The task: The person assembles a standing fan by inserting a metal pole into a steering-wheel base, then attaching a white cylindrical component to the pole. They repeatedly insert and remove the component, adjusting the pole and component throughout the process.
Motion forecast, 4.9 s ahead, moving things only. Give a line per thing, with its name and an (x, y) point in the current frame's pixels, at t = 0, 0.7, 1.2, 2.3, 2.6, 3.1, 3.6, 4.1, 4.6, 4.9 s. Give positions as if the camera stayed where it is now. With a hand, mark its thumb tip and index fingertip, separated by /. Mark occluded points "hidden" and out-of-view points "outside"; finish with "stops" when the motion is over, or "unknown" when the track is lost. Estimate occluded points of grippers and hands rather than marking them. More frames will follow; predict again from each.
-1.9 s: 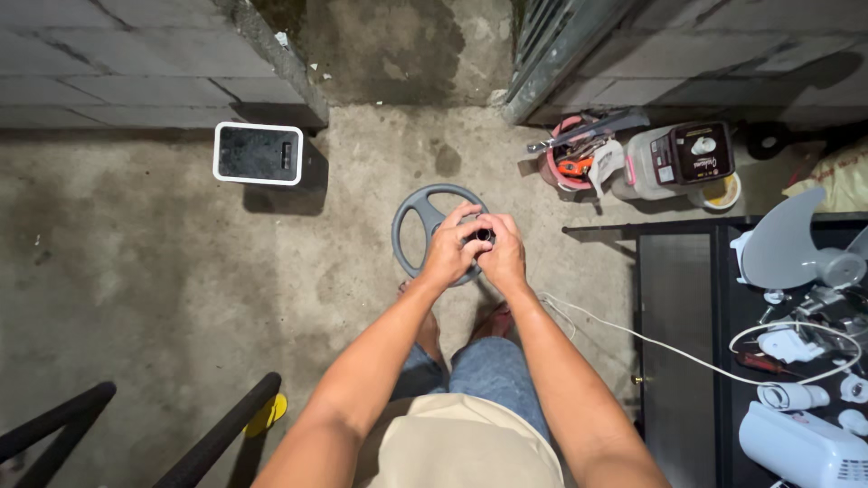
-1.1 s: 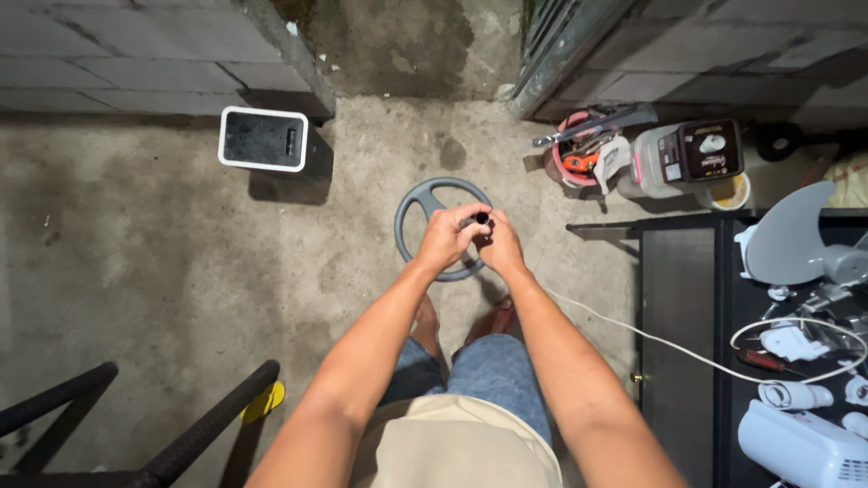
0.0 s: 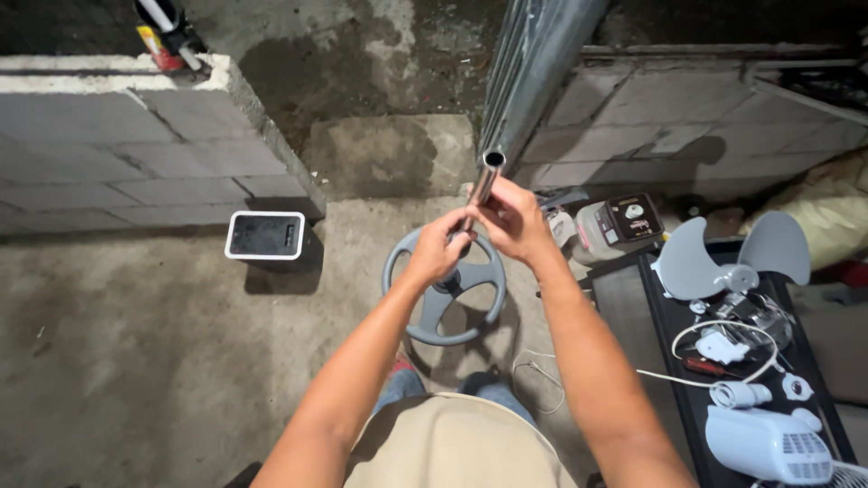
fan stand (metal pole with gray wheel-shaped base): (456, 247) (477, 248) (477, 252) (475, 249) (473, 244) (473, 243) (482, 246) stops
left hand: (466, 236)/(473, 213) (502, 202)/(509, 179) (507, 188)/(507, 153) (504, 176)/(510, 139) (502, 172)/(508, 136) (506, 173)/(509, 135) (515, 175)/(520, 139) (515, 172)/(521, 137) stops
right hand: (474, 210)/(472, 193) (493, 238)/(491, 186) (479, 242)/(495, 185) (487, 239)/(489, 169) (478, 237)/(495, 162) (485, 235)/(485, 181) (477, 234)/(489, 177) (489, 232)/(496, 178) (482, 231)/(490, 174) (476, 236)/(489, 172)

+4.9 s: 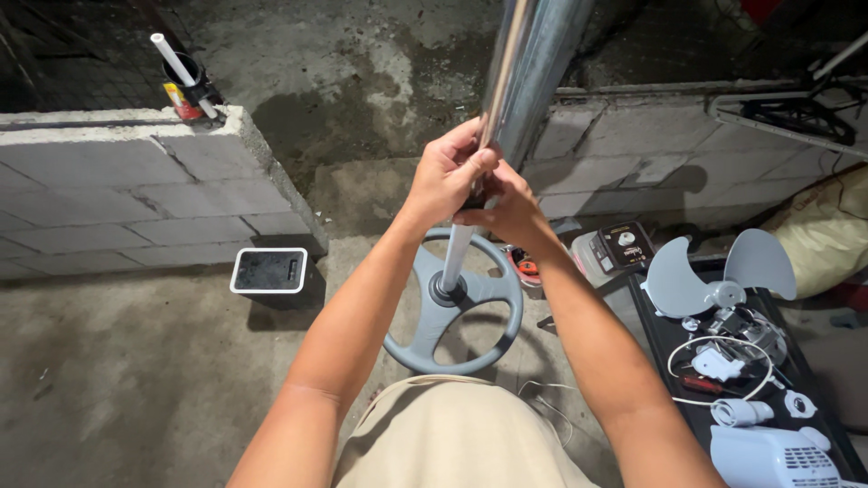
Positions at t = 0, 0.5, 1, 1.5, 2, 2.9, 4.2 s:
fan stand (metal pole with gray wheel-shaped base): (464, 228) (463, 227) (464, 227) (461, 228) (463, 228) (474, 233) (479, 249)
left hand: (491, 154)/(496, 122) (496, 154)/(501, 121) (497, 155)/(503, 118) (499, 159)/(505, 121) (495, 159)/(501, 121) (513, 166)/(520, 129) (515, 229)/(513, 226)
right hand: (459, 222)/(469, 164) (461, 222)/(475, 156) (461, 218)/(465, 167) (463, 224)/(466, 181) (470, 222)/(468, 182) (469, 229)/(471, 202) (484, 180)/(506, 163)

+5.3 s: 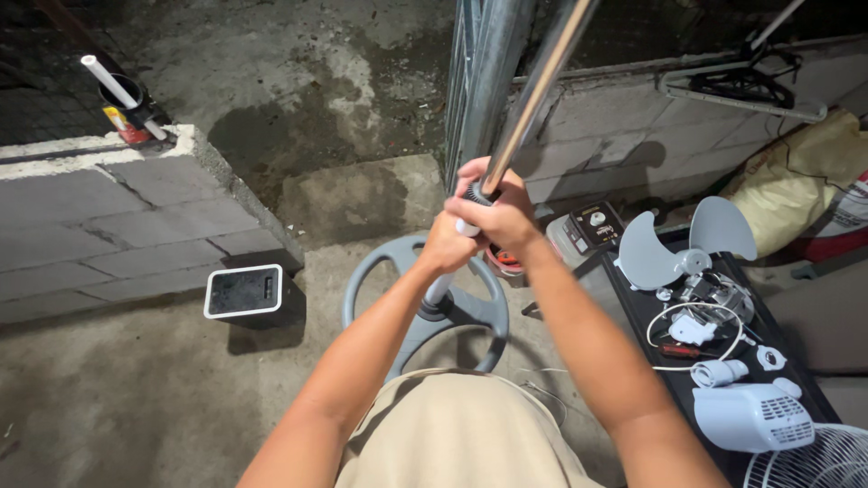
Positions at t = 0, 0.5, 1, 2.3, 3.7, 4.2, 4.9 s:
fan stand (metal pole with gray wheel-shaped base): (450, 258) (457, 260) (453, 268) (454, 261) (417, 316) stops
left hand: (487, 239)/(487, 233) (493, 247)/(491, 237) (487, 254)/(489, 238) (484, 267)/(472, 261) (431, 278)/(435, 270) (433, 298)/(435, 287) (431, 298)/(429, 284)
right hand: (450, 205)/(461, 171) (460, 209)/(469, 167) (462, 234)/(458, 181) (472, 167)/(482, 163) (429, 291)/(426, 284) (436, 310)/(435, 300) (447, 331)/(449, 321)

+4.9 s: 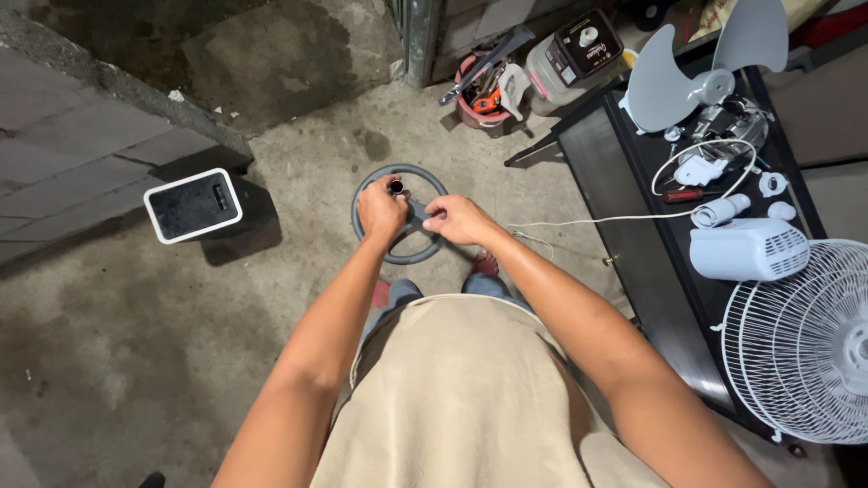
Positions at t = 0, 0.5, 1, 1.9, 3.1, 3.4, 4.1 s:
white cylindrical fan neck connector: (720, 210) (720, 210) (726, 208) (735, 205) (723, 185) (677, 204) (639, 208)
white power cord: (651, 217) (651, 217) (651, 217) (721, 142) (769, 147) (783, 132) (725, 125)
left hand: (403, 192)/(397, 176) (485, 168)/(483, 157) (607, 183)/(606, 177) (706, 216)/(704, 193) (710, 205)/(703, 185) (667, 210)/(667, 205) (637, 210)/(637, 204)
right hand: (428, 225)/(429, 212) (523, 188)/(527, 184) (686, 178)/(713, 169) (708, 190)/(713, 193) (763, 131)/(753, 144) (832, 79)/(816, 90) (727, 97)/(698, 113)

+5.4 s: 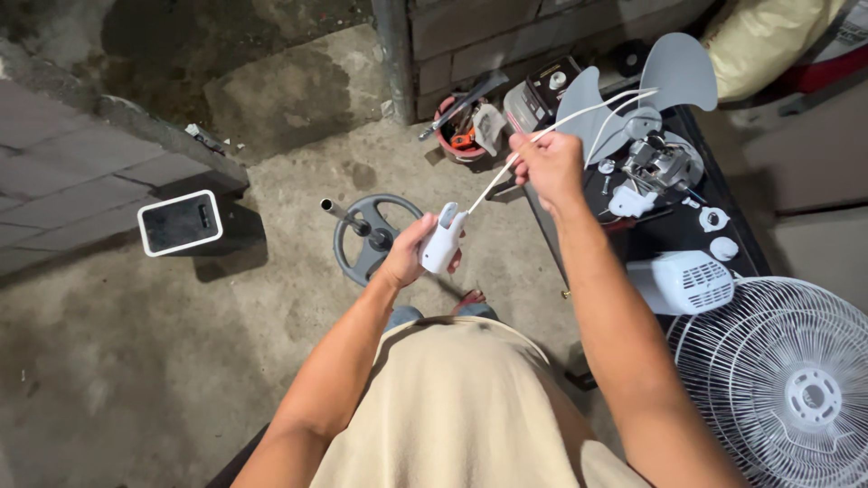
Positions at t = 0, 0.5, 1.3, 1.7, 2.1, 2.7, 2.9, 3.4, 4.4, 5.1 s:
white cylindrical fan neck connector: (442, 240) (412, 239) (432, 177) (426, 161) (425, 154) (434, 155) (434, 167) (445, 163) (433, 160) (422, 165)
white power cord: (522, 149) (503, 148) (487, 154) (417, 202) (424, 197) (417, 213) (419, 218) (430, 198) (420, 193) (485, 142)
left hand: (428, 216)/(460, 229) (389, 211)/(430, 223) (410, 219)/(412, 188) (409, 204)/(402, 173) (404, 206)/(407, 188) (385, 214)/(390, 195) (400, 226)/(391, 190) (423, 209)/(414, 163) (410, 202)/(403, 164) (372, 217)/(360, 201)
right hand: (515, 140)/(514, 148) (493, 157)/(486, 150) (451, 157)/(432, 162) (440, 139)/(421, 139) (438, 131)/(418, 131) (449, 135)/(440, 112) (451, 148)/(438, 124) (455, 143)/(427, 154) (445, 145)/(420, 145) (436, 143)/(426, 133)

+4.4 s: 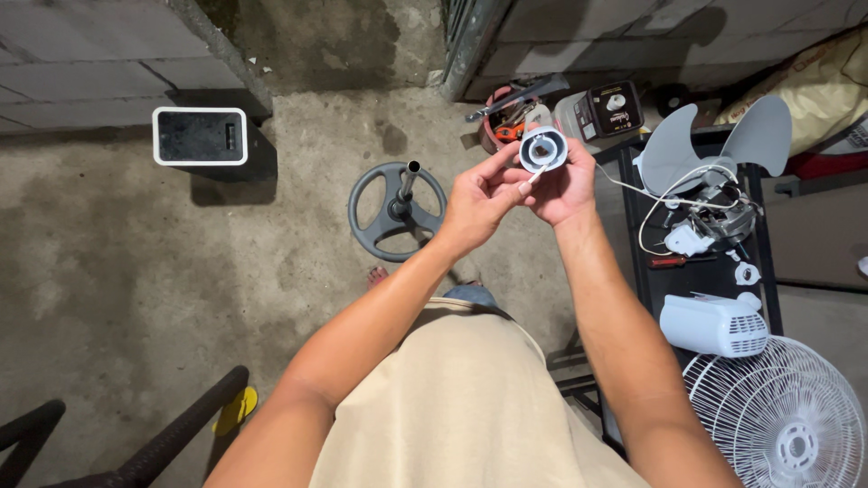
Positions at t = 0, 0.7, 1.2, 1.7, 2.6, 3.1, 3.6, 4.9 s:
fan stand (metal pole with gray wheel-shaped base): (403, 201) (403, 201) (403, 189) (407, 199) (422, 207) (430, 219) (419, 214) (441, 233)
white cylindrical fan neck connector: (542, 148) (521, 149) (509, 163) (509, 182) (534, 156) (522, 167) (528, 172) (518, 207)
white power cord: (533, 179) (600, 145) (592, 152) (589, 164) (598, 152) (596, 148) (603, 158) (602, 195)
left hand: (523, 186)/(521, 143) (450, 186)/(443, 165) (421, 175)/(420, 157) (437, 210)/(440, 190) (464, 193)/(474, 175) (486, 203)/(493, 192) (496, 199)/(500, 188) (512, 229)/(513, 196)
right hand: (562, 136)/(535, 127) (549, 131)/(535, 116) (531, 152)/(531, 129) (531, 179)/(529, 147) (554, 154)/(561, 125) (544, 173)/(548, 134) (550, 184)/(553, 144) (537, 222)/(528, 188)

